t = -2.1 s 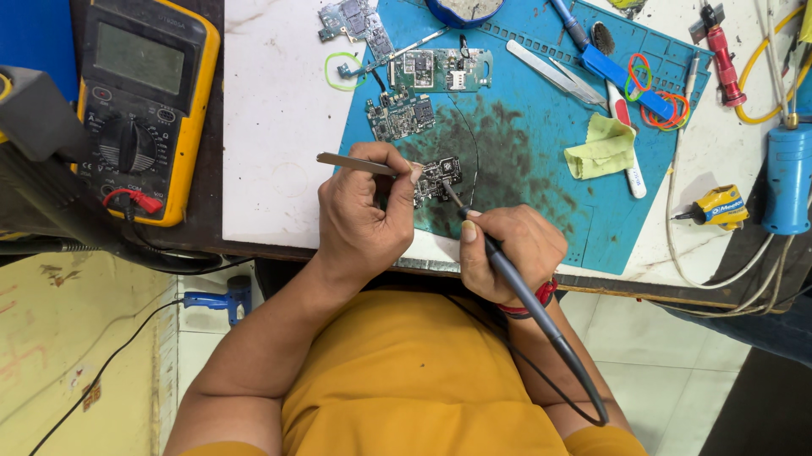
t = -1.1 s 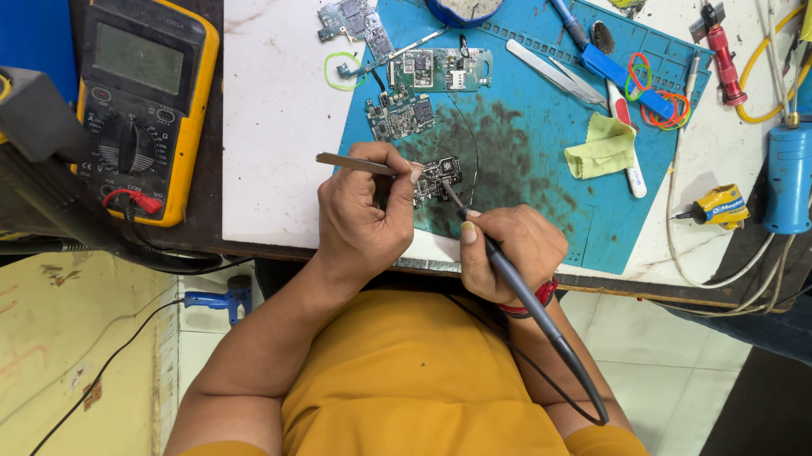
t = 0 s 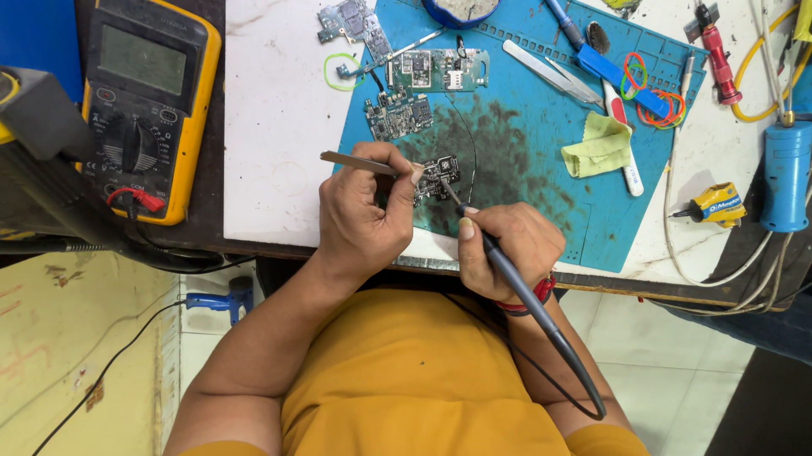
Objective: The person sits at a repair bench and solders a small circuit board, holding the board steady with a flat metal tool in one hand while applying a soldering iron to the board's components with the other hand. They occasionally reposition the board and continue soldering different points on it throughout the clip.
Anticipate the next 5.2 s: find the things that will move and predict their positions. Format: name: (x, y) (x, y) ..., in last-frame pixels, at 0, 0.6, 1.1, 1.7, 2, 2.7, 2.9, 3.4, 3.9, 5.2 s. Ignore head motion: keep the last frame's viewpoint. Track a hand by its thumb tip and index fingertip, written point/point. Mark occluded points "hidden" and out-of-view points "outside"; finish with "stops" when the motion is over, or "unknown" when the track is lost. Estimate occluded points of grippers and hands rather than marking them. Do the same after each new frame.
blue-grey soldering iron: (505, 269) (501, 269) (495, 266) (488, 261) (509, 266) (462, 245) (490, 244) (518, 264) (506, 264) (511, 269)
flat metal tweezers: (370, 165) (365, 162) (358, 159) (356, 157) (356, 157) (360, 177) (356, 171) (355, 155) (354, 158) (356, 161)
left hand: (416, 168)/(403, 166) (412, 162)/(398, 160) (405, 160)/(391, 157) (403, 156)/(389, 155) (404, 157)/(388, 157) (407, 175)/(391, 175) (404, 171)/(388, 166) (403, 155)/(387, 152) stops
right hand: (468, 214)/(476, 218) (462, 213)/(468, 211) (454, 212)/(463, 210) (449, 208)/(459, 206) (464, 213)/(473, 204) (423, 222)/(455, 184) (450, 218)/(491, 186) (463, 207)/(469, 204) (455, 209)/(460, 203) (458, 216)/(468, 217)

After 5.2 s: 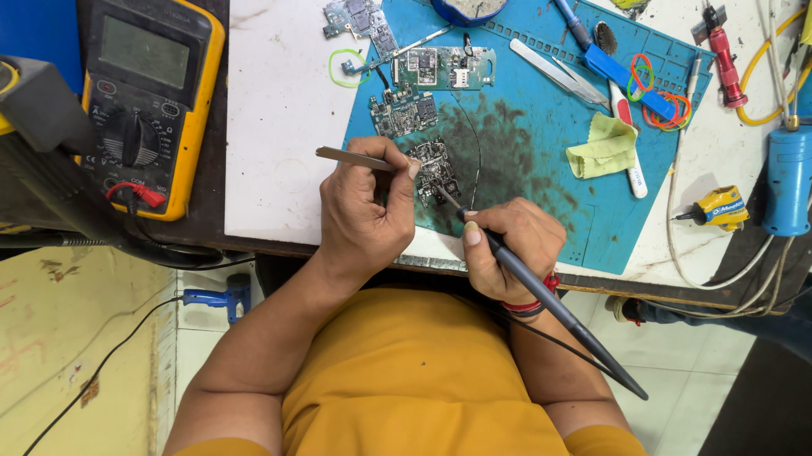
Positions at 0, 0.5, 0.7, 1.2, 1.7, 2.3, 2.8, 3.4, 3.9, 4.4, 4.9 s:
blue-grey soldering iron: (524, 274) (522, 277) (521, 278) (522, 278) (520, 275) (535, 282) (538, 295) (547, 268) (537, 264) (540, 263) (541, 257)
flat metal tweezers: (368, 162) (379, 167) (378, 168) (375, 165) (373, 163) (373, 165) (384, 177) (394, 152) (387, 148) stops
left hand: (415, 162)/(400, 159) (422, 174)/(409, 171) (422, 173)/(409, 171) (420, 171)/(407, 166) (417, 168)/(404, 165) (420, 170)/(407, 168) (431, 182)/(418, 178) (439, 158)/(427, 155) (432, 155)/(419, 149) (432, 154)/(420, 148) (436, 149)/(423, 146)
right hand: (471, 219)/(480, 220) (470, 221)/(477, 219) (472, 221)/(479, 222) (471, 220)/(478, 221) (469, 218)/(476, 219) (478, 222)/(487, 226) (487, 233)/(490, 234) (494, 210)/(501, 211) (487, 207)/(493, 208) (487, 203)/(492, 204) (490, 201)/(497, 201)

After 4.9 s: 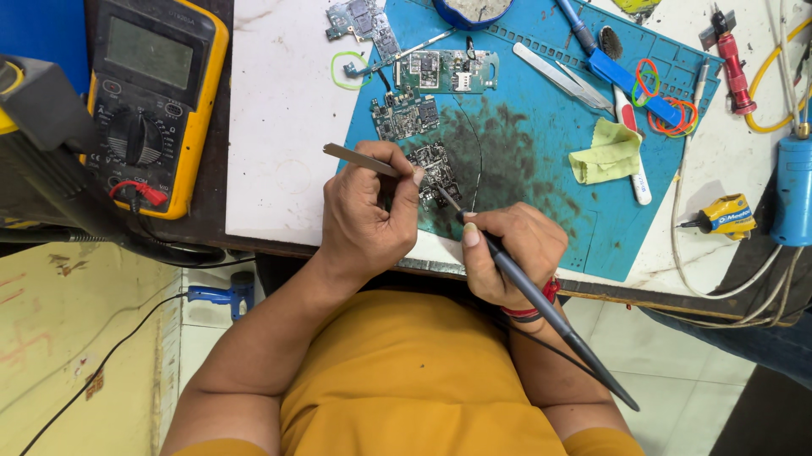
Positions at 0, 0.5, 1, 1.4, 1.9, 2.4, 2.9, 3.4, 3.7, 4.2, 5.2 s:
blue-grey soldering iron: (520, 280) (518, 281) (516, 281) (516, 281) (515, 278) (511, 281) (509, 280) (511, 285) (508, 286) (510, 287) (503, 286)

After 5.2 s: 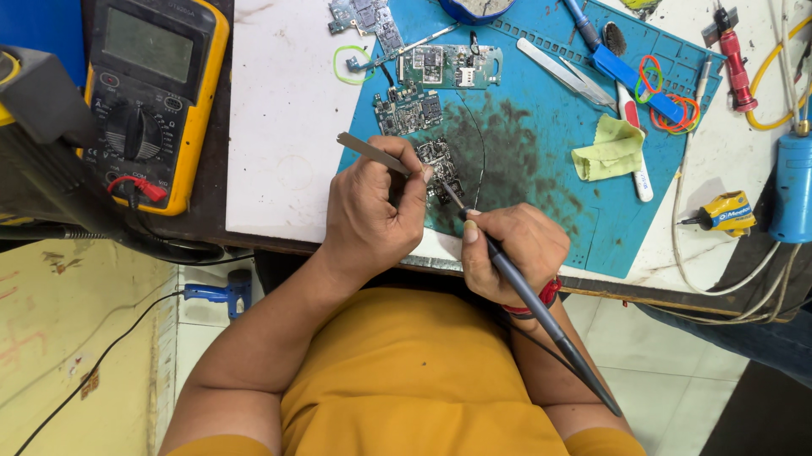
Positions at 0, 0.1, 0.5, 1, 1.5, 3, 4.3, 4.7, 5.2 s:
blue-grey soldering iron: (514, 279) (514, 282) (517, 280) (505, 277) (506, 280) (521, 279) (503, 293) (503, 294) (484, 292)
right hand: (473, 219)/(477, 218) (471, 220)/(472, 215) (475, 219)/(479, 220) (467, 218)/(469, 218) (467, 218)/(468, 216) (464, 218)/(465, 211) (462, 232)/(465, 225) (462, 232)/(465, 227) (454, 232)/(453, 225)

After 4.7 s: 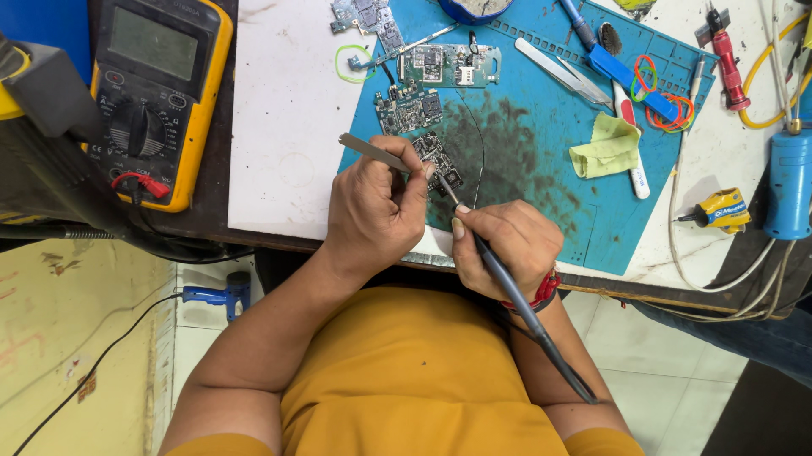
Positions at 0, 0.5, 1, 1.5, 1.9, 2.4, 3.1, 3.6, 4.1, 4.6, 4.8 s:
blue-grey soldering iron: (501, 275) (484, 274) (481, 272) (478, 271) (495, 263) (491, 262) (490, 249) (491, 250) (494, 252) (467, 217) (457, 211)
flat metal tweezers: (384, 157) (381, 156) (381, 153) (380, 149) (373, 155) (370, 150) (369, 140) (371, 143) (370, 144) (348, 152) (332, 161)
small black circuit board: (436, 165) (433, 162) (433, 157) (435, 154) (434, 157) (429, 149) (429, 149) (429, 149) (429, 149) (429, 149) (426, 160)
left hand: (429, 169)/(414, 162) (423, 167)/(408, 160) (421, 166)/(408, 154) (420, 163)/(407, 152) (422, 163)/(404, 157) (417, 156)/(401, 152) (415, 148)/(398, 142) (417, 151)/(398, 144) (414, 152)/(397, 146) (405, 158)/(386, 146) (393, 162)/(371, 150)
right hand: (462, 216)/(464, 211) (454, 218)/(453, 209) (452, 218)/(448, 206) (458, 213)/(450, 198) (464, 208)/(470, 201) (454, 206)/(461, 201) (454, 193)/(460, 192) (456, 193)/(463, 193) (457, 193)/(464, 191) (417, 192)/(464, 150) (409, 198)/(454, 144)

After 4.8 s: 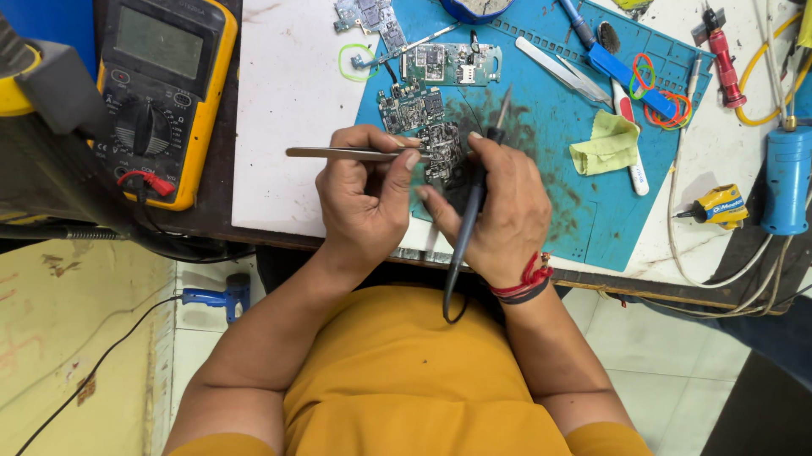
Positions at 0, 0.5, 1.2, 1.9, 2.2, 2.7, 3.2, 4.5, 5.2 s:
blue-grey soldering iron: (475, 203) (518, 222) (555, 231) (544, 219) (542, 219) (542, 219) (539, 220) stops
flat metal tweezers: (354, 155) (369, 163) (369, 129) (390, 127) stops
small black circuit board: (440, 155) (442, 172) (446, 138) stops
left hand: (412, 155)/(392, 144) (422, 166)/(409, 158) (421, 133)/(404, 129) (436, 128)/(421, 124) stops
right hand: (426, 190)/(472, 137) (490, 189)/(513, 154) (507, 180)/(508, 180) (497, 170)/(503, 174) stops

